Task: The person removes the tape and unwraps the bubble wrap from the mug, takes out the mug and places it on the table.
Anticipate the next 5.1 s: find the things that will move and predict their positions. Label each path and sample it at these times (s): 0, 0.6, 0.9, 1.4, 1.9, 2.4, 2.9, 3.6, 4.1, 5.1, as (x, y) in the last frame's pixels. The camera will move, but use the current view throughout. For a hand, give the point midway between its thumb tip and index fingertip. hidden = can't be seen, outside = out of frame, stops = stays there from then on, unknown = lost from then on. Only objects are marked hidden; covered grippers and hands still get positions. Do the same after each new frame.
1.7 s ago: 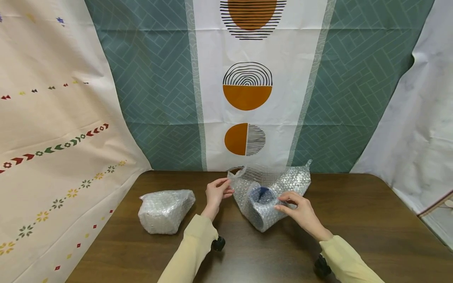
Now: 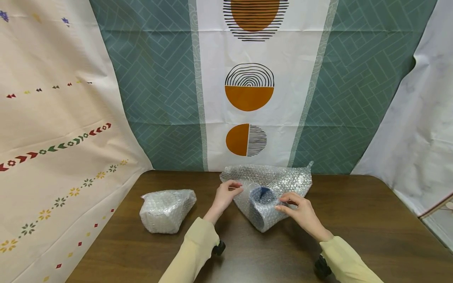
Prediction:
clear bubble wrap sheet: (267, 197) (268, 197) (267, 197) (268, 197) (268, 198) (268, 197) (268, 197) (268, 198) (270, 198) (275, 205)
left hand: (240, 187) (252, 190) (254, 194) (253, 196) stops
right hand: (276, 206) (276, 206) (276, 207) (276, 207) (276, 206) (276, 197) (272, 190) (274, 192) (282, 194) (303, 214)

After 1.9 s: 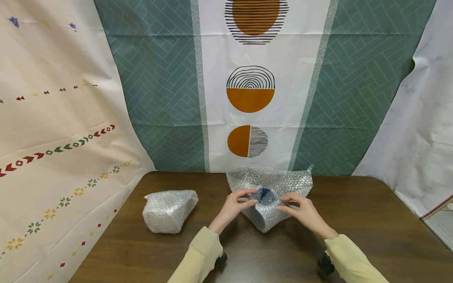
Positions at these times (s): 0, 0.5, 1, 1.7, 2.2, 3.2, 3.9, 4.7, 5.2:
clear bubble wrap sheet: (269, 198) (269, 198) (269, 198) (269, 198) (271, 199) (276, 205) (278, 208) stops
right hand: (277, 206) (277, 197) (273, 191) (275, 193) (283, 194) (304, 215) (315, 226) (318, 236) (313, 223)

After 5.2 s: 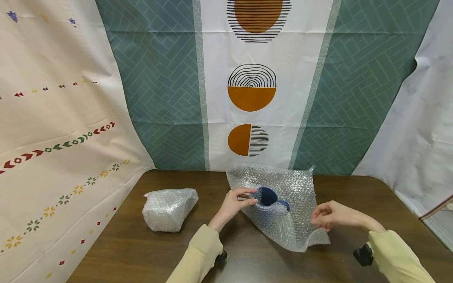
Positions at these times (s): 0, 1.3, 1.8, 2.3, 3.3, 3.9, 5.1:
left hand: (254, 196) (254, 197) (254, 197) (254, 197) (254, 197) (255, 194) (260, 189)
right hand: (313, 222) (292, 193) (281, 188) (276, 187) (270, 192) stops

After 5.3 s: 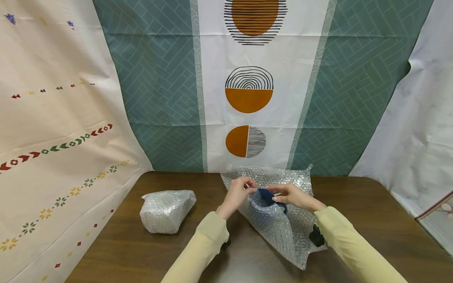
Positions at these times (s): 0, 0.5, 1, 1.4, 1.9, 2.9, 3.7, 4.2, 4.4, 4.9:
clear bubble wrap sheet: (275, 214) (274, 215) (273, 217) (271, 217) (270, 218) (267, 219) stops
left hand: (254, 189) (249, 188) (238, 190) (232, 197) (226, 204) (220, 217) (214, 235) stops

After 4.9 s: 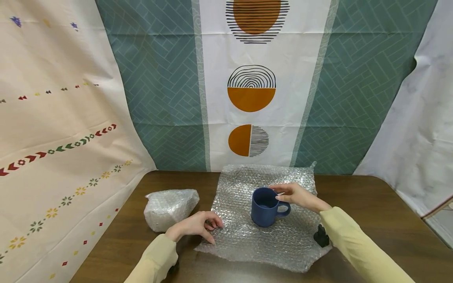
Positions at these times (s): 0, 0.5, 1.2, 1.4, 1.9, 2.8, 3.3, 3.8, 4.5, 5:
dark blue mug: (265, 208) (265, 207) (265, 207) (265, 207) (265, 207) (265, 207) (265, 207) (271, 206) (288, 203) (304, 199)
right hand: (272, 194) (278, 195) (281, 201) (281, 204) (280, 206) (280, 207) (280, 206) (286, 207) (306, 205) (324, 201)

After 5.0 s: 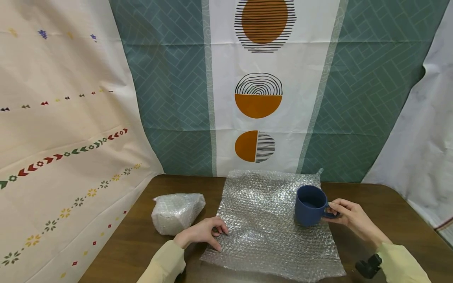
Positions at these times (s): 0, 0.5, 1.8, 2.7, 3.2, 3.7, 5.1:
dark blue mug: (311, 206) (324, 203) (342, 204) (344, 206) (346, 207) stops
right hand: (331, 209) (345, 208) (362, 210) (363, 211) (365, 212) (365, 213) (376, 207)

